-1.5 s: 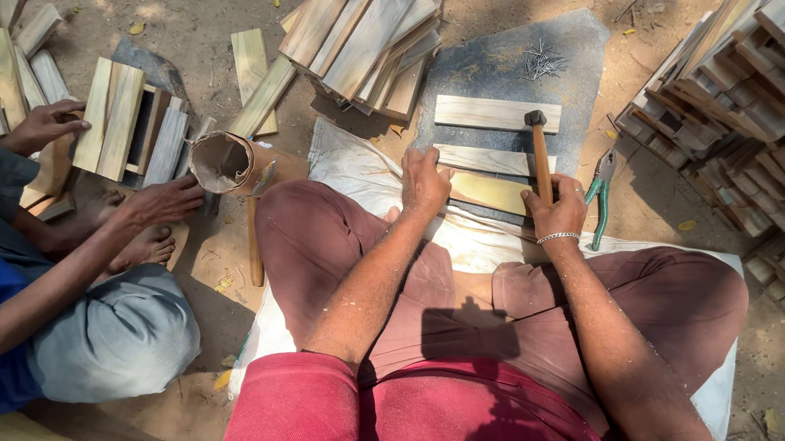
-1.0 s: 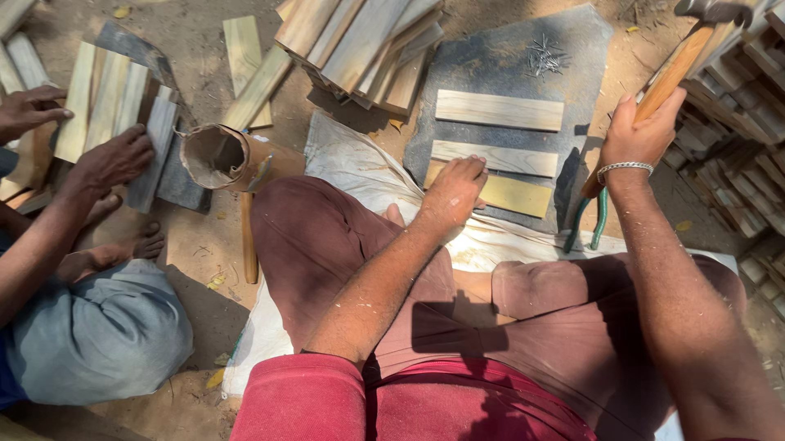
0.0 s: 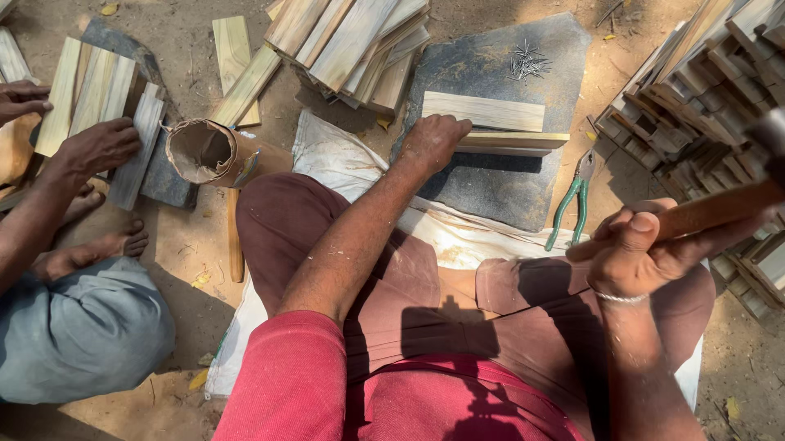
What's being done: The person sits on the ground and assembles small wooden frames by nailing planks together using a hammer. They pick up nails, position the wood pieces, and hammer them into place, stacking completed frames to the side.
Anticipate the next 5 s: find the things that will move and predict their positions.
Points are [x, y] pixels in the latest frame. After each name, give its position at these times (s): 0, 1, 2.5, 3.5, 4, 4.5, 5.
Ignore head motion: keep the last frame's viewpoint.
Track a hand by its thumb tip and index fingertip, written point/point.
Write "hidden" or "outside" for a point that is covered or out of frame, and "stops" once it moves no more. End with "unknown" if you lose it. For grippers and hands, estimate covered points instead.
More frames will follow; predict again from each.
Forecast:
claw hammer with wooden handle: [705, 211] [569, 199] [604, 201] [550, 193] stops
yellow-green wooden plank: [503, 138] [502, 147] [501, 153] [499, 167] stops
grey-white grained wooden plank: [500, 149] [502, 156] [504, 163] [499, 171] stops
left hand: [446, 140]/[458, 133] [456, 161]/[471, 143] [453, 167]/[457, 150] [512, 71]/[511, 64] [521, 48]/[525, 47] [507, 51]/[507, 46] [485, 53]/[485, 44]
right hand: [628, 212]/[652, 202] [550, 213]/[586, 170] [581, 214]/[638, 165] [533, 224]/[565, 182] [537, 226]/[565, 187] stops

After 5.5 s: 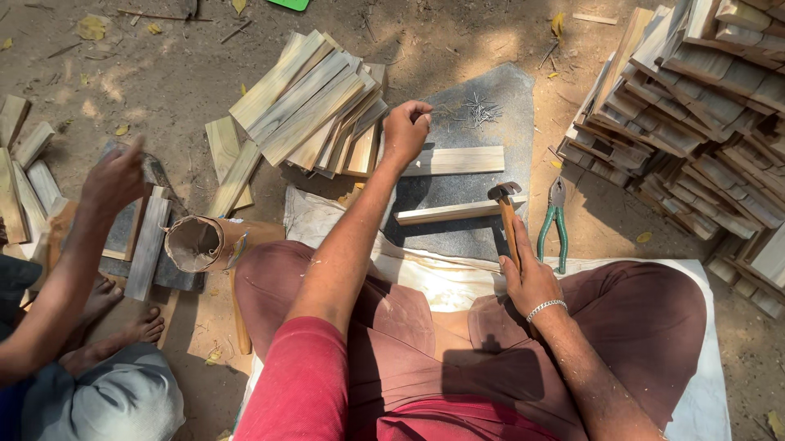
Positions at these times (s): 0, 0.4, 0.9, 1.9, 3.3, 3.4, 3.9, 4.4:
claw hammer with wooden handle: [509, 230] [509, 228] [510, 235] [507, 236] [512, 254] [515, 257] [600, 274] [487, 247]
yellow-green wooden plank: [456, 212] [456, 212] [456, 212] [464, 211] [492, 244] [489, 246] [465, 222] [455, 222]
left hand: [426, 116]/[428, 110] [441, 118]/[435, 119] [438, 132]/[442, 131] [453, 207]/[452, 207] [480, 244]/[479, 244] [475, 239]/[477, 237] [458, 227]/[454, 205] [450, 226]/[446, 211]
right hand: [503, 262]/[522, 217] [500, 259]/[520, 214] [504, 268]/[524, 222] [499, 264]/[517, 221] [480, 245]/[487, 203] [492, 253]/[503, 208] [558, 295]/[622, 260] [499, 287]/[500, 242]

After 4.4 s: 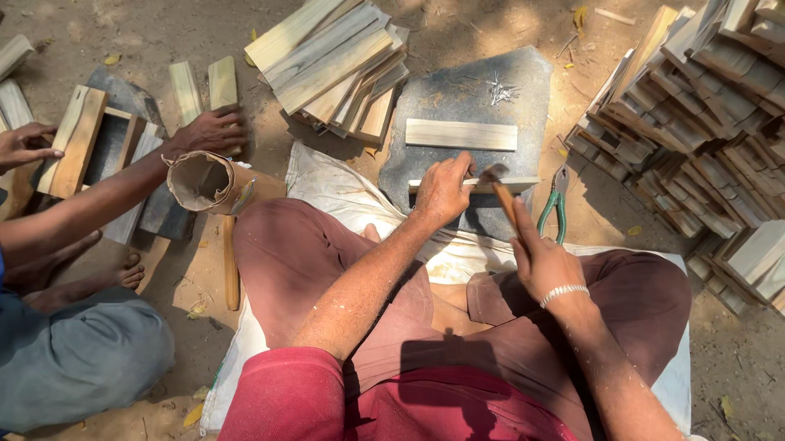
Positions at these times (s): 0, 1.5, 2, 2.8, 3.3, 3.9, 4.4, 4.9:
claw hammer with wooden handle: [509, 208] [535, 187] [528, 173] [527, 171] [528, 170] [526, 170] [524, 166] [515, 136]
yellow-green wooden plank: [476, 184] [480, 209] [466, 207] [468, 208] [473, 207] [477, 208] [470, 206] [468, 210]
pale cream wooden plank: [461, 135] [478, 140] [470, 152] [469, 154] [472, 153] [469, 153] [460, 151] [463, 156]
left hand: [471, 187]/[470, 170] [469, 165]/[472, 136] [430, 172]/[418, 152] [433, 174]/[419, 163] [434, 172]/[408, 138] [458, 194]/[446, 157] [464, 225]/[454, 165] [460, 228]/[453, 167]
right hand: [515, 249]/[522, 204] [516, 203]/[524, 205] [508, 190]/[528, 177] [508, 192]/[531, 175] [509, 192]/[531, 172] [507, 190]/[529, 172] [506, 191]/[525, 175] [542, 142]/[545, 131]

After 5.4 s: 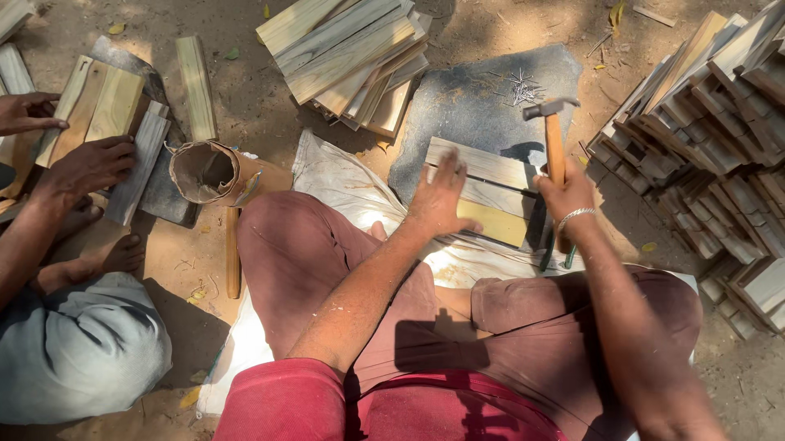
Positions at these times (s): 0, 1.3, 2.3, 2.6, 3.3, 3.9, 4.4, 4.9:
claw hammer with wooden handle: [556, 159] [550, 220] [589, 267] [607, 228] [561, 220] [713, 268] [515, 287] [479, 290]
yellow-green wooden plank: [485, 222] [503, 210] [521, 186] [528, 192] [521, 188] [491, 181] [491, 196] [692, 314]
grey-white grained wooden plank: [486, 195] [503, 200] [480, 185] [494, 192] [492, 185] [490, 188] [487, 172] [630, 299]
pale cream wooden plank: [481, 164] [507, 189] [452, 175] [465, 188] [464, 175] [489, 194] [482, 149] [583, 277]
left hand: [474, 220]/[454, 159] [445, 196]/[460, 184] [475, 194]/[473, 180] [480, 200]/[470, 192] [479, 193]/[468, 183] [447, 184]/[453, 181] [455, 192]/[451, 172] [570, 289]/[570, 267]
right hand: [537, 179]/[546, 174] [547, 257]/[564, 205] [569, 300]/[612, 258] [568, 269]/[620, 214] [559, 269]/[592, 211] [637, 293]/[681, 267] [505, 283]/[526, 248] [613, 355]/[644, 340]

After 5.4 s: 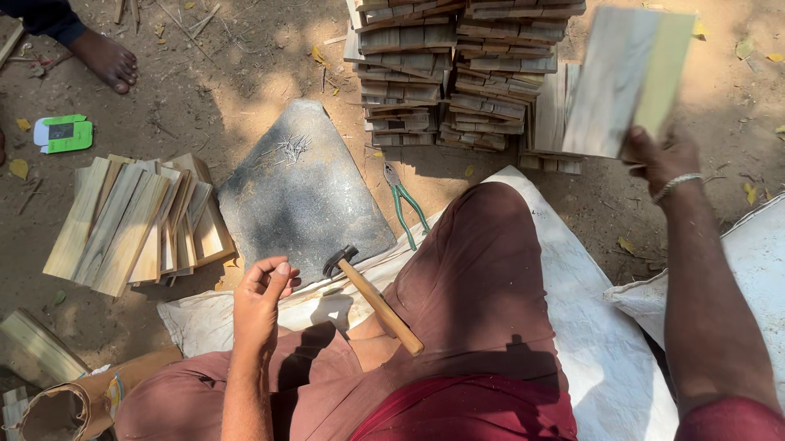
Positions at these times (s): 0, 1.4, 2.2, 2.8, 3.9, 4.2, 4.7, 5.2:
claw hammer with wooden handle: [374, 300] [374, 300] [374, 300] [374, 300] [374, 300] [391, 261] [401, 216] [377, 225]
light yellowish wooden plank: [131, 235] [111, 236] [262, 229] [309, 231] [317, 215] [317, 215] [317, 215] [319, 221]
grey streaked wooden plank: [107, 224] [97, 223] [272, 201] [314, 210] [320, 202] stops
yellow plank with brown streak: [77, 218] [70, 221] [254, 180] [302, 193] [306, 185] stops
left hand: [284, 267]/[286, 262] [145, 256]/[46, 269] [266, 246]/[203, 218] [304, 252]/[252, 228] [258, 195]/[252, 191] [273, 148]/[269, 150] [271, 194]/[269, 191] [295, 223]/[295, 222]
right hand: [634, 129]/[646, 132] [133, 186]/[115, 157] [301, 196]/[292, 163] [339, 227]/[330, 181] [346, 285]/[347, 228] [364, 277]/[361, 237] [377, 231]/[378, 213] [359, 244]/[367, 222]

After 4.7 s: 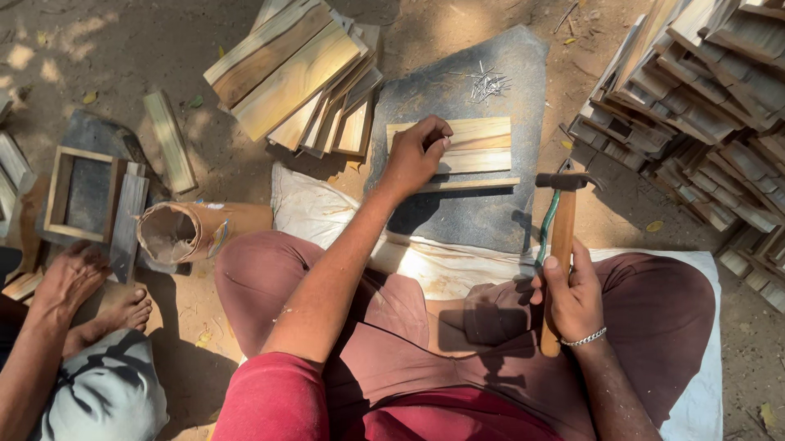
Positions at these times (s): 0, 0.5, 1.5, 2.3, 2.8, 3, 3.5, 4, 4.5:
claw hammer with wooden handle: [561, 245] [524, 233] [521, 227] [489, 219] [528, 214] [494, 223] [511, 213] [509, 187] [510, 186]
light yellowish wooden plank: [466, 185] [462, 193] [460, 192] [455, 189] [457, 192] [456, 192] [459, 211] [455, 202] [453, 213]
grey streaked wooden plank: [464, 162] [464, 162] [464, 162] [464, 162] [464, 162] [464, 162] [464, 162] [450, 163] [453, 177]
left hand: [442, 145]/[441, 141] [449, 190]/[449, 189] [449, 193]/[448, 191] [445, 192]/[443, 192] [446, 198]/[442, 188] [445, 200]/[439, 179] [443, 222]/[439, 203] [430, 197]/[416, 183] [416, 210]/[398, 187]
right hand: [545, 261]/[550, 236] [509, 256]/[524, 232] [504, 257]/[520, 229] [492, 254]/[512, 253] [505, 250]/[518, 247] [496, 254]/[510, 248] [494, 245]/[509, 246] [491, 215]/[508, 216] [495, 215]/[512, 198]

